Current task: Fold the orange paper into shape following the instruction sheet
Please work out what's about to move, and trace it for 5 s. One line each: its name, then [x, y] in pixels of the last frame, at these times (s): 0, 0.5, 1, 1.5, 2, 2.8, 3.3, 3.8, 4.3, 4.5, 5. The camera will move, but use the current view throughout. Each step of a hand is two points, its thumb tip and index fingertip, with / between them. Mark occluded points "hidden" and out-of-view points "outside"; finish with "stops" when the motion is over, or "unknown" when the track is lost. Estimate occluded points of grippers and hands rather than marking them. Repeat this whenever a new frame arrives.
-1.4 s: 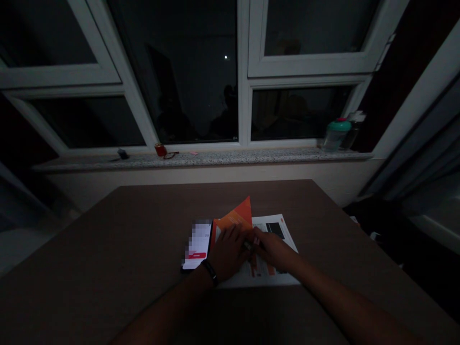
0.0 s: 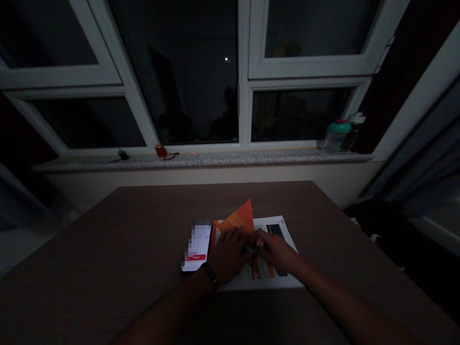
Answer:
orange printed paper: [244, 230] [255, 240] [255, 241] [256, 241] [252, 240] [243, 240] [243, 239] [246, 243] stops
small pink eraser-like block: [259, 242] [262, 240] [263, 239] [264, 238] [269, 235] [277, 229] [277, 222] [271, 224] [275, 226] [279, 225] [282, 227]
left hand: [250, 254]/[251, 236] [247, 248]/[251, 235] [240, 247]/[248, 231] [248, 255]/[262, 239] [251, 252]/[250, 224] [239, 246]/[244, 233] [247, 252]/[248, 236] [248, 257]/[249, 244] stops
right hand: [259, 250]/[254, 245] [262, 243]/[258, 244] [261, 243]/[258, 244] [258, 240]/[258, 242] [263, 237]/[265, 240] [274, 232]/[276, 235] [279, 225]/[274, 225] [271, 229]/[267, 226] [274, 229]/[271, 228] [278, 228]/[278, 228] [279, 230]/[283, 231]

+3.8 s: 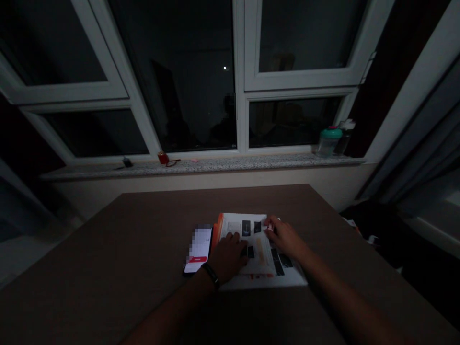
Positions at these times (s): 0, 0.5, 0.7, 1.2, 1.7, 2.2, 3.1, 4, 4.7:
orange printed paper: [246, 245] [247, 244] [247, 245] [247, 245] [247, 245] [248, 245] [252, 247] [259, 252] [254, 248]
small pink eraser-like block: [270, 226] [273, 229] [277, 227] [280, 229] [278, 229] [278, 227] [275, 231] [267, 233] [273, 230]
left hand: [248, 259]/[249, 246] [244, 258]/[249, 245] [245, 260]/[250, 245] [245, 259]/[250, 245] [246, 259]/[251, 245] [247, 258]/[251, 244] [251, 271]/[255, 249] [256, 274]/[260, 253] [252, 270]/[253, 245]
right hand: [269, 231]/[266, 228] [272, 232]/[270, 230] [275, 230]/[276, 230] [277, 233]/[280, 233] [272, 230]/[277, 233] [274, 228]/[270, 232] [274, 236]/[270, 232] [262, 237]/[261, 234] [270, 237]/[269, 231]

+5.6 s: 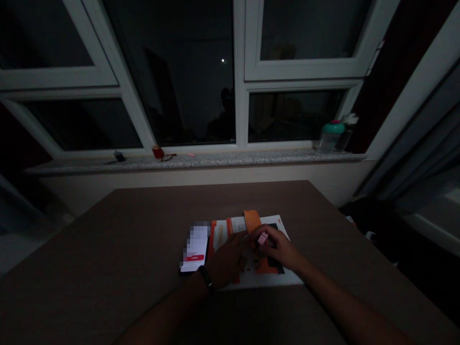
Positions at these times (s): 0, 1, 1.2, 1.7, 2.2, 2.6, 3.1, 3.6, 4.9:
left hand: [242, 258]/[257, 237] [246, 255]/[251, 235] [241, 247]/[243, 230] [244, 250]/[244, 231] [242, 250]/[241, 231] [241, 251]/[242, 232] [242, 252]/[243, 235] [243, 253]/[243, 235] [248, 266]/[246, 238]

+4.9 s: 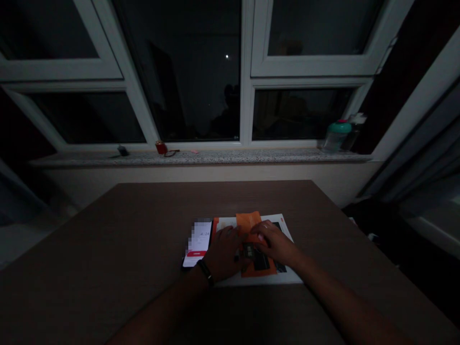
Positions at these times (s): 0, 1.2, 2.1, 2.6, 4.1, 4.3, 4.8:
small pink eraser-like block: [260, 237] [260, 237] [260, 237] [261, 235] [276, 230] [276, 230] [273, 232]
right hand: [259, 245]/[252, 236] [258, 244]/[252, 235] [258, 244]/[252, 235] [259, 241]/[253, 233] [268, 231]/[269, 233] [267, 233]/[269, 233] [267, 235]/[265, 234]

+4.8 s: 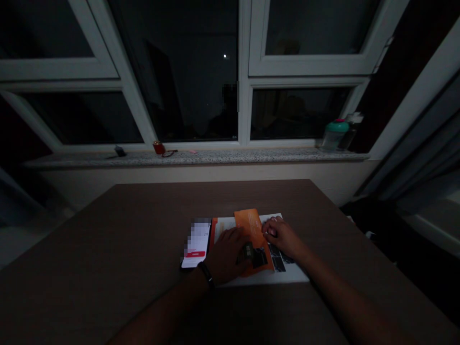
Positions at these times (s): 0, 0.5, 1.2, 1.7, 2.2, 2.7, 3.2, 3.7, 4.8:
right hand: [266, 235]/[265, 234] [266, 234]/[265, 235] [266, 236]/[265, 235] [273, 226]/[267, 227] [268, 235]/[268, 235] [266, 236]/[268, 236] [267, 239]/[268, 236] [269, 243]/[268, 241] [267, 239]/[263, 237]

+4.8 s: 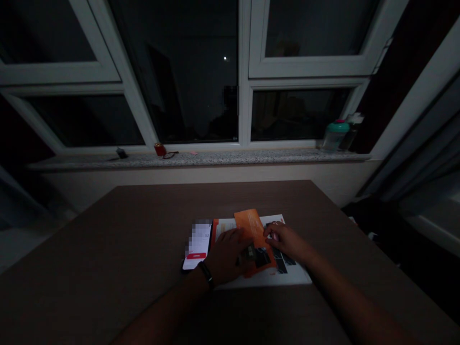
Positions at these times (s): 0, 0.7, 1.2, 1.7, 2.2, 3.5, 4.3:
orange printed paper: [254, 242] [254, 242] [253, 241] [249, 238] stops
small pink eraser-like block: [275, 237] [275, 235] [275, 235] [271, 238] [270, 234] [264, 227] [263, 229]
left hand: [253, 266]/[254, 241] [256, 273]/[254, 241] [252, 258]/[254, 241] [247, 257]/[250, 242] [245, 254]/[250, 240] [249, 255]/[250, 241] [261, 271]/[253, 242]
right hand: [268, 240]/[265, 238] [269, 238]/[265, 237] [269, 239]/[265, 237] [264, 244]/[262, 240] [266, 237]/[260, 232] [263, 234]/[261, 224] [261, 236]/[261, 229]

